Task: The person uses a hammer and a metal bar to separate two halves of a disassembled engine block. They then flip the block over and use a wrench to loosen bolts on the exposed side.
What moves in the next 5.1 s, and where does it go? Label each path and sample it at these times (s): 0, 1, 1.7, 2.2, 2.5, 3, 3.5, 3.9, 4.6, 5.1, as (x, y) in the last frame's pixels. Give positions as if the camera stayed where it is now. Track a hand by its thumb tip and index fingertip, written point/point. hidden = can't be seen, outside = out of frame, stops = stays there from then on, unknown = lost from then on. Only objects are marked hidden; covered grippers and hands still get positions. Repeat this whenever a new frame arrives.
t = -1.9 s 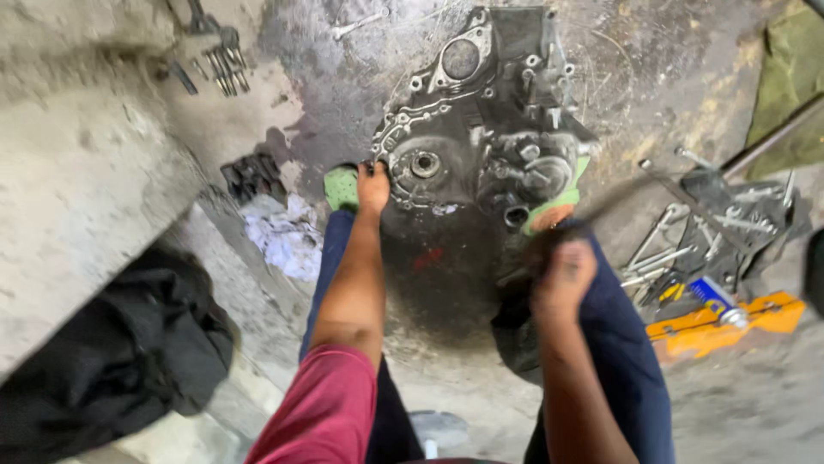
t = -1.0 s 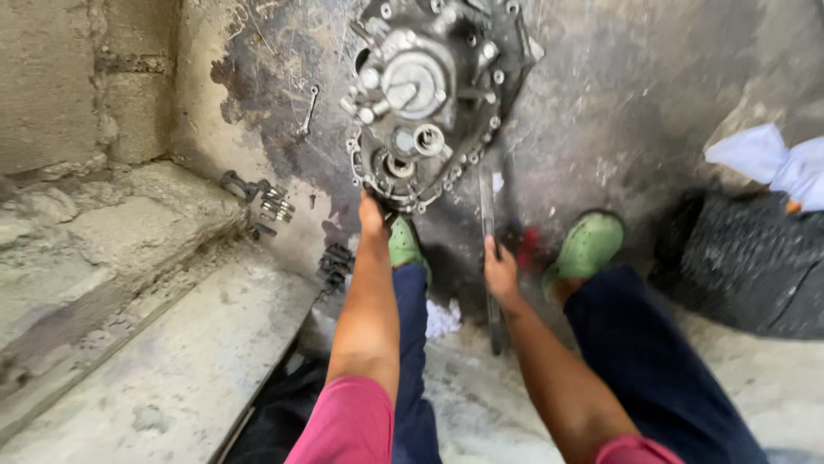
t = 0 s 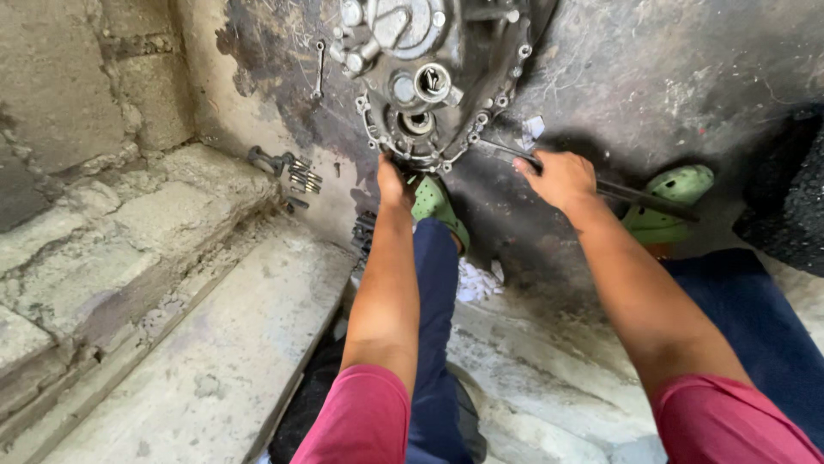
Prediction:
gray metal engine casing: (435, 54) (444, 78) (457, 83) (458, 97) (466, 86) (467, 87) (469, 92) (468, 49) (453, 52) (446, 42)
dark metal pry bar: (586, 182) (559, 181) (525, 188) (510, 195) (508, 191) (516, 191) (517, 186) (495, 193) stops
left hand: (386, 147)/(405, 145) (391, 153)/(408, 148) (396, 157)/(408, 152) (402, 161)/(415, 157) (402, 160)/(415, 155) (406, 155)/(416, 152) (405, 160)/(414, 156) (411, 147)/(416, 147) (403, 164)/(415, 175) (391, 147)/(412, 165)
right hand: (515, 166)/(536, 166) (538, 181)/(567, 185) (503, 182)/(525, 192) (499, 195)/(519, 203) (498, 190)/(516, 195) (523, 198)/(546, 200) (519, 202)/(544, 204) (544, 144)/(572, 136) outside outside

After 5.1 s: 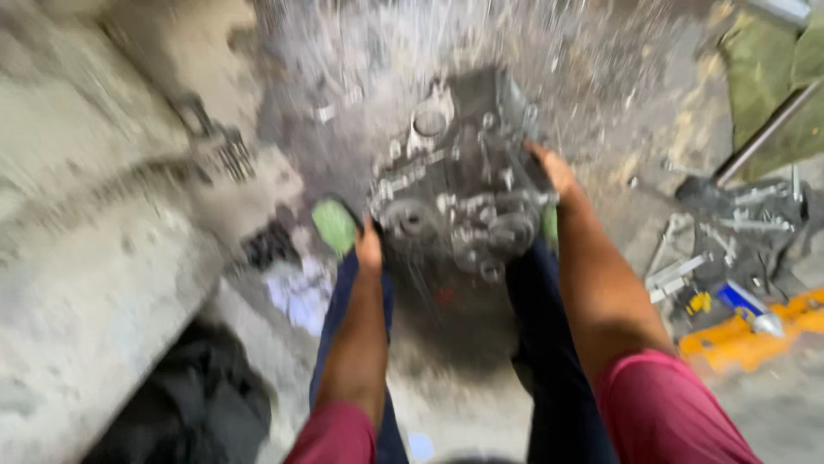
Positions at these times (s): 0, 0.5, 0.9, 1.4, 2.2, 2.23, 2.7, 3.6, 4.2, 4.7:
right hand: (520, 133)/(503, 147) (522, 131)/(509, 139) (527, 132)/(516, 138) (514, 156)/(504, 165) (527, 148)/(519, 154) (527, 148)/(518, 155) (525, 143)/(515, 152) (518, 150)/(519, 147) (518, 143)/(515, 150) (525, 134)/(518, 146)

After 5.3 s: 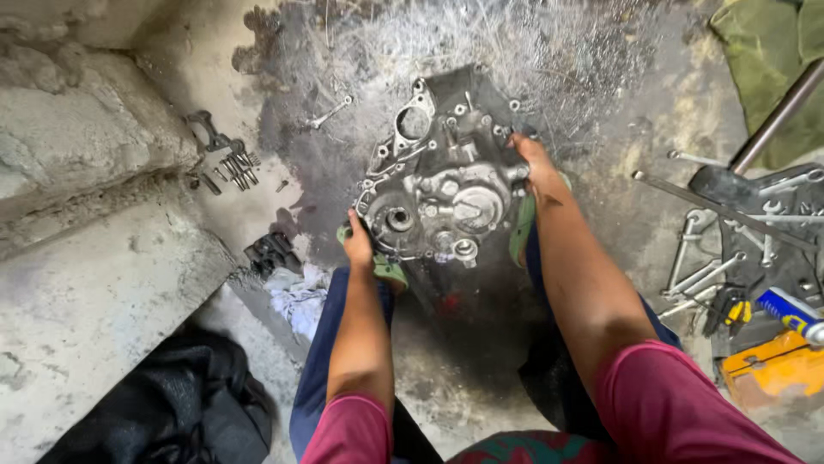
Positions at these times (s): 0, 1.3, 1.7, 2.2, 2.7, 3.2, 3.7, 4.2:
left hand: (347, 199)/(356, 209) (350, 205)/(361, 223) (351, 207)/(358, 224) (354, 207)/(361, 225) (355, 208)/(363, 225) (353, 207)/(357, 219) (356, 207)/(358, 227) (366, 205)/(361, 224)
right hand: (506, 124)/(497, 137) (501, 131)/(496, 138) (509, 139)/(501, 148) (510, 132)/(504, 147) (515, 135)/(509, 146) (513, 139)/(509, 149) stops

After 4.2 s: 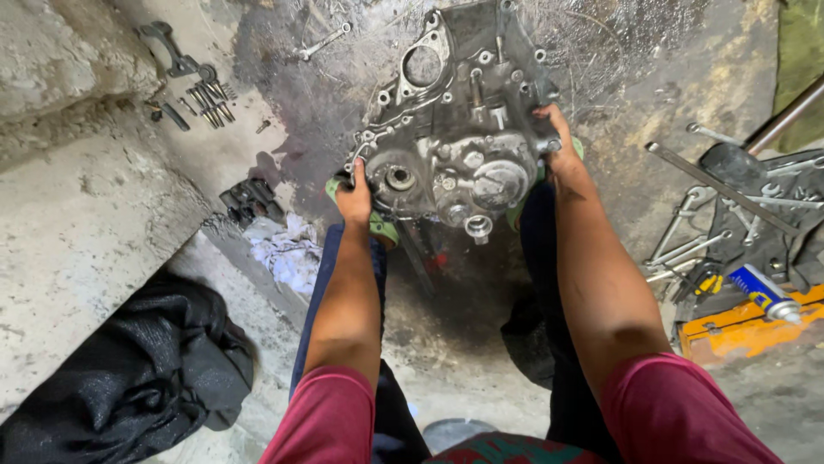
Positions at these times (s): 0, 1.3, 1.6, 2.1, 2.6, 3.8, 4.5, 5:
gray metal engine casing: (461, 126) (469, 129) (470, 132) (466, 138) (474, 132) (478, 124) stops
left hand: (359, 151)/(352, 172) (394, 99)/(372, 104) (443, 96)/(420, 103) (452, 95)/(428, 98) (456, 81)/(432, 83) (472, 54)/(438, 71) (463, 58)/(445, 64) (460, 65)/(437, 70)
right hand: (538, 93)/(522, 96) (556, 141)/(518, 131) (537, 166)/(502, 150) (528, 171)/(498, 155) (535, 173)/(509, 156) (548, 160)/(520, 148) (541, 167)/(518, 149) (532, 180)/(510, 161)

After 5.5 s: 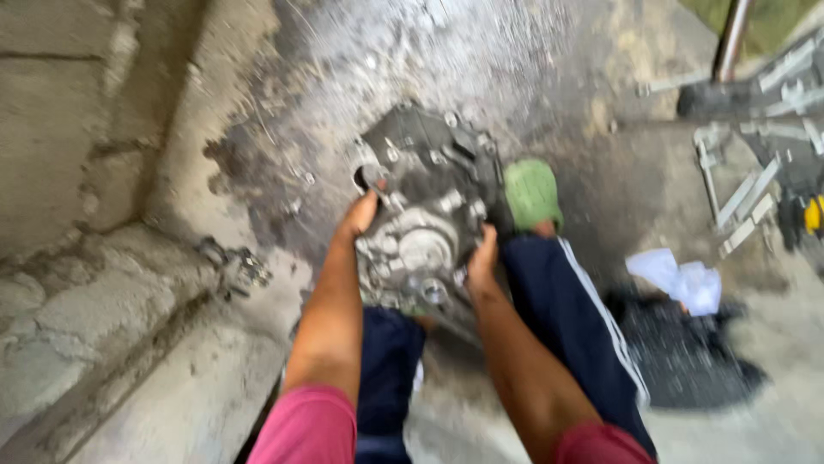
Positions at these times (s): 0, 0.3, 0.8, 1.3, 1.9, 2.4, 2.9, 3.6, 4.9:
left hand: (389, 170)/(387, 182) (385, 172)/(378, 184) (382, 187)/(376, 198) (385, 195)/(384, 198) (382, 199)/(382, 204) (382, 202)/(386, 208) (386, 199)/(377, 202) (387, 206)/(382, 211) (347, 290)/(373, 279)
right hand: (493, 224)/(471, 215) (499, 220)/(480, 217) (506, 221)/(492, 227) (486, 226)/(485, 240) (480, 234)/(474, 249) (464, 240)/(462, 251) (459, 242)/(462, 250) (441, 152)/(446, 154) (453, 168)/(448, 168)

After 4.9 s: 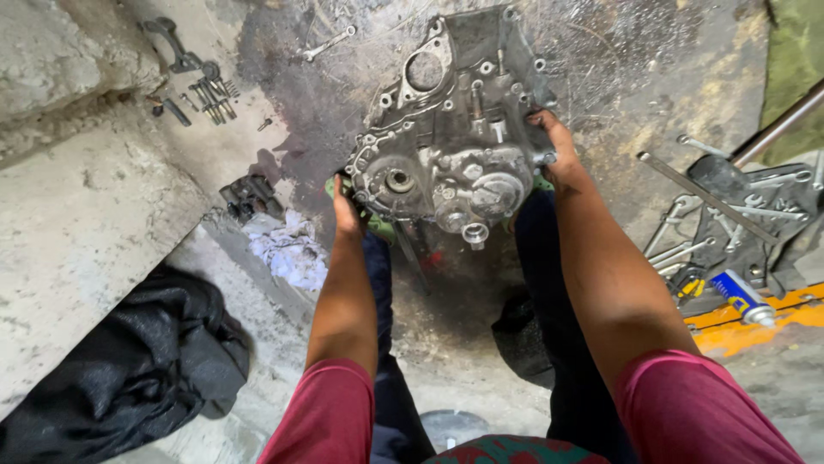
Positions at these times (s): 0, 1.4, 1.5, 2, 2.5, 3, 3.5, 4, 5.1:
left hand: (335, 168)/(361, 169) (350, 158)/(349, 171) (350, 156)/(346, 169) (348, 159)/(345, 165) (345, 161)/(345, 168) (354, 158)/(350, 168) (361, 161)/(355, 174) (363, 157)/(355, 170) (363, 155)/(355, 163)
right hand: (529, 109)/(521, 105) (536, 108)/(525, 110) (537, 106)/(527, 109) (541, 101)/(534, 108) (539, 110)/(530, 114) (538, 107)/(529, 109) (540, 110)/(527, 112) (539, 105)/(533, 111) (546, 101)/(537, 108)

